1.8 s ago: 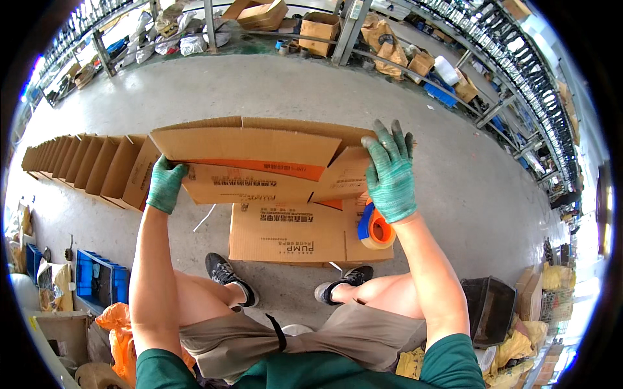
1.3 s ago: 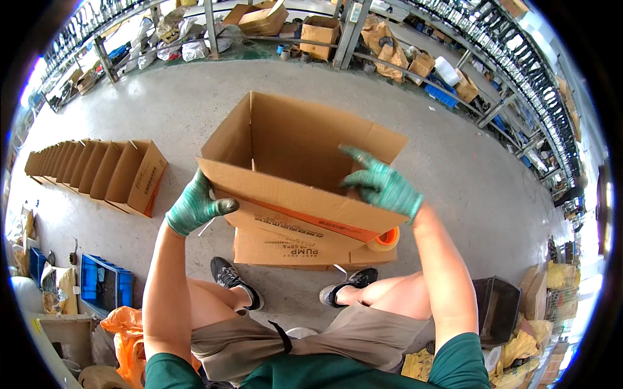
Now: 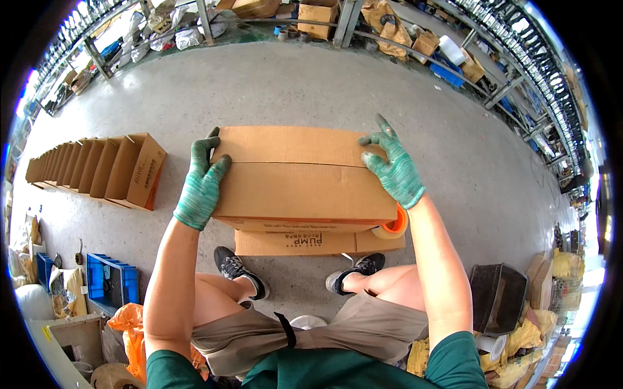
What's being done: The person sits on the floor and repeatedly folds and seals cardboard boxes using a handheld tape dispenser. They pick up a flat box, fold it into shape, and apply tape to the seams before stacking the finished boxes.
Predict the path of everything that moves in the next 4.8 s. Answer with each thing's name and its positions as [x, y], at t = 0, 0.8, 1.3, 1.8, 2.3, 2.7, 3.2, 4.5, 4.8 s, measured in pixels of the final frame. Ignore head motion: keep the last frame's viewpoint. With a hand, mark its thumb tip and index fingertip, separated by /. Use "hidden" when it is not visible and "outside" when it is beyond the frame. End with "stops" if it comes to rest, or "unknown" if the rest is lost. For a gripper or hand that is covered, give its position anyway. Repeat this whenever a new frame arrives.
brown cardboard box with orange stripe: [304, 177] [310, 181] [308, 180] [283, 193] [283, 193] [283, 193] [294, 184] [332, 178] [327, 178]
blue and orange tape dispenser: [393, 223] [398, 203] [400, 126] [354, 156] [358, 158] [337, 160] [331, 159] [410, 181] [390, 176]
left hand: [229, 156]/[222, 138] [222, 160]/[224, 135] [222, 159]/[225, 134] [229, 145]/[227, 115] [310, 148]/[333, 161] [179, 152]/[189, 153] [226, 180]/[228, 183] [240, 160]/[234, 139] [236, 164]/[234, 144]
right hand: [367, 160]/[364, 145] [368, 203]/[375, 193] [433, 106]/[408, 88] [384, 141]/[370, 140] [387, 142]/[373, 141] [360, 151]/[360, 149] [349, 150]/[355, 149] [401, 189]/[392, 176] [381, 190]/[380, 187]

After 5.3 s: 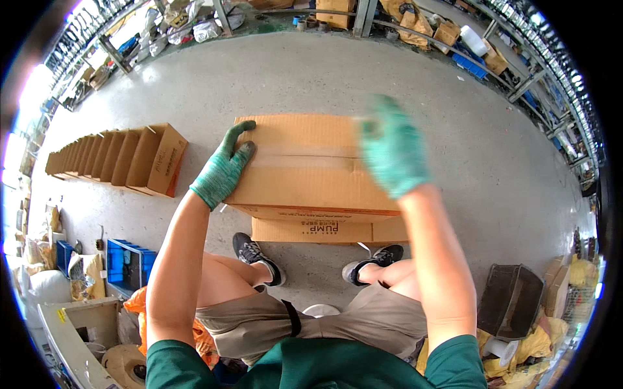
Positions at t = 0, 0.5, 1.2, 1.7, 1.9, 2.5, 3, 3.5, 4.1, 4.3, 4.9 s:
brown cardboard box with orange stripe: [310, 167] [324, 168] [293, 145] [199, 147] [175, 161] [183, 157] stops
left hand: [252, 147]/[253, 129] [242, 135]/[239, 126] [175, 127]/[212, 136] [159, 191]/[164, 189] [156, 196]/[156, 199] [225, 166]/[230, 162] [272, 186]/[272, 177] [306, 215]/[305, 201] [301, 211]/[300, 198] [276, 189]/[276, 182] [257, 174]/[258, 174]
right hand: [362, 120]/[365, 103] [370, 128]/[387, 106] [389, 180]/[394, 139] [374, 164]/[382, 130] [377, 176]/[384, 147] [402, 191]/[407, 170] [405, 223]/[422, 224] [360, 262]/[373, 256] [361, 287]/[366, 278] [380, 302]/[381, 291] [388, 200]/[384, 179]

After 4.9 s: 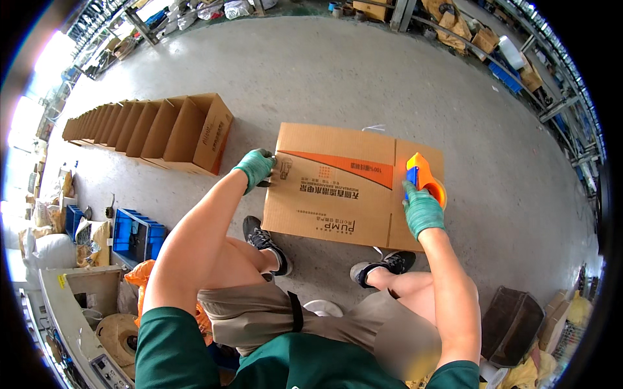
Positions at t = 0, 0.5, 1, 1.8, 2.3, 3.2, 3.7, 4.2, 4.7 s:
brown cardboard box with orange stripe: [350, 185] [350, 182] [353, 184] [352, 184] [351, 181] [304, 142] [318, 125] [357, 148] [353, 155]
blue and orange tape dispenser: [424, 182] [426, 180] [425, 179] [425, 181] [425, 180] [430, 225] stops
left hand: [275, 159]/[276, 159] [277, 151]/[276, 143] [278, 144]/[277, 140] [275, 150]/[279, 151] [287, 146]/[281, 143] [201, 139]/[201, 122] [216, 138]/[213, 103] [252, 160]/[282, 134] [284, 133]/[261, 92]
right hand: [408, 204]/[407, 181] [409, 203]/[409, 183] [409, 201]/[407, 186] [407, 202]/[407, 183] [406, 202]/[406, 184] [419, 138]/[425, 92] [442, 149]/[434, 139] [432, 161]/[423, 147] [430, 134]/[447, 115]

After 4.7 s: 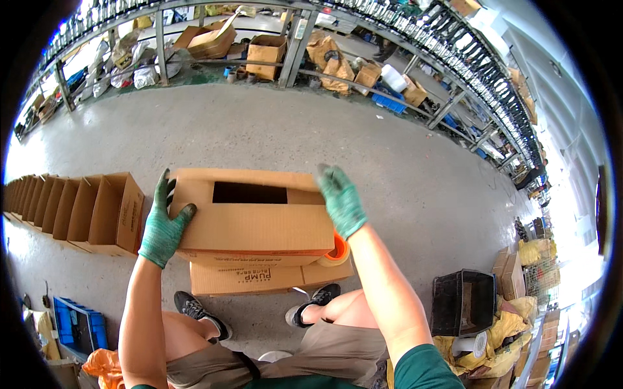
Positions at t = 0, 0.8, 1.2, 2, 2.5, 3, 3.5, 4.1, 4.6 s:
brown cardboard box with orange stripe: [253, 216] [248, 223] [257, 221] [232, 230] [232, 230] [232, 230] [244, 224] [246, 222] [263, 219]
blue and orange tape dispenser: [337, 249] [337, 249] [345, 221] [290, 203] [294, 199] [273, 202] [269, 203] [363, 198] [368, 207]
left hand: [195, 208]/[172, 173] [183, 202]/[180, 179] [188, 202]/[186, 178] [186, 199]/[183, 169] [252, 192]/[271, 206] [150, 188]/[158, 194] [186, 222]/[184, 223] [187, 189]/[198, 184] [202, 201]/[196, 183]
right hand: [314, 182]/[327, 161] [333, 197]/[331, 188] [326, 234]/[326, 224] [310, 188]/[296, 181] [316, 185]/[301, 180] [292, 196]/[287, 184] [282, 201]/[281, 190] [375, 192]/[373, 184] [368, 209]/[364, 198]

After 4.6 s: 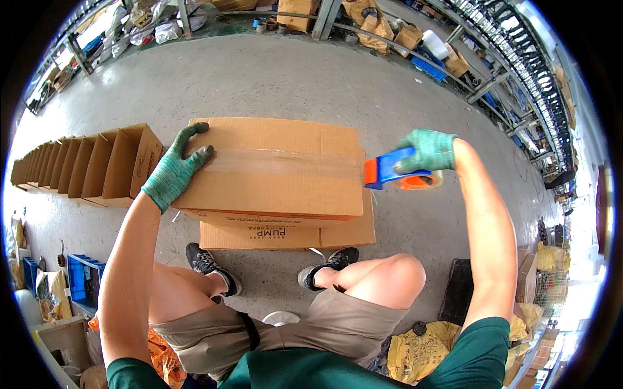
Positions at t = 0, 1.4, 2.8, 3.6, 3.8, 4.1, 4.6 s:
brown cardboard box with orange stripe: [131, 163] [131, 163] [131, 163] [131, 163] [131, 163] [117, 156] [108, 171]
brown cardboard box with orange stripe: [274, 171] [259, 179] [153, 140] [163, 166] [152, 162] [150, 157] [141, 170]
blue and orange tape dispenser: [401, 170] [343, 180] stops
row of open cardboard boxes: [63, 166] [63, 166] [63, 166] [63, 166] [63, 166] [66, 154] [54, 168]
left hand: [212, 150]/[208, 131] [201, 159]/[202, 133] [122, 191]/[129, 190] [186, 195]/[186, 182] [172, 188]/[173, 180] [191, 178]/[194, 172] [172, 190]/[168, 183]
right hand: [400, 173]/[397, 160] [238, 212]/[251, 167] [328, 170]/[324, 141] [325, 207]/[317, 199] [319, 204]/[310, 197] [321, 201]/[315, 196] [310, 195]/[307, 190]

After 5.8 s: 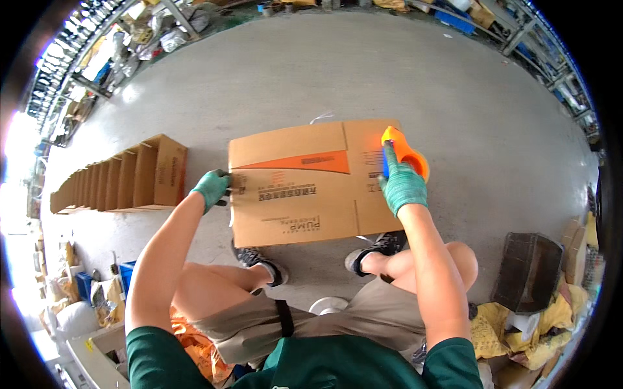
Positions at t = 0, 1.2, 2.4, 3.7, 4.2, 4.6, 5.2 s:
brown cardboard box with orange stripe: [316, 183] [292, 177] [251, 153] [271, 148] [280, 161] stops
blue and orange tape dispenser: [403, 158] [398, 155] [343, 231] [343, 231] [343, 231] [343, 231] [394, 178]
left hand: [233, 177]/[235, 179] [207, 161]/[209, 155] [159, 178]/[156, 147] [181, 177]/[189, 154] [202, 167]/[177, 135] [193, 160]/[184, 140] [197, 160]/[194, 137]
right hand: [386, 176]/[395, 144] [381, 169]/[382, 153] [377, 105]/[364, 109] [340, 136]/[322, 123] [343, 118]/[349, 95] [340, 134]/[336, 106] [368, 187]/[375, 174]

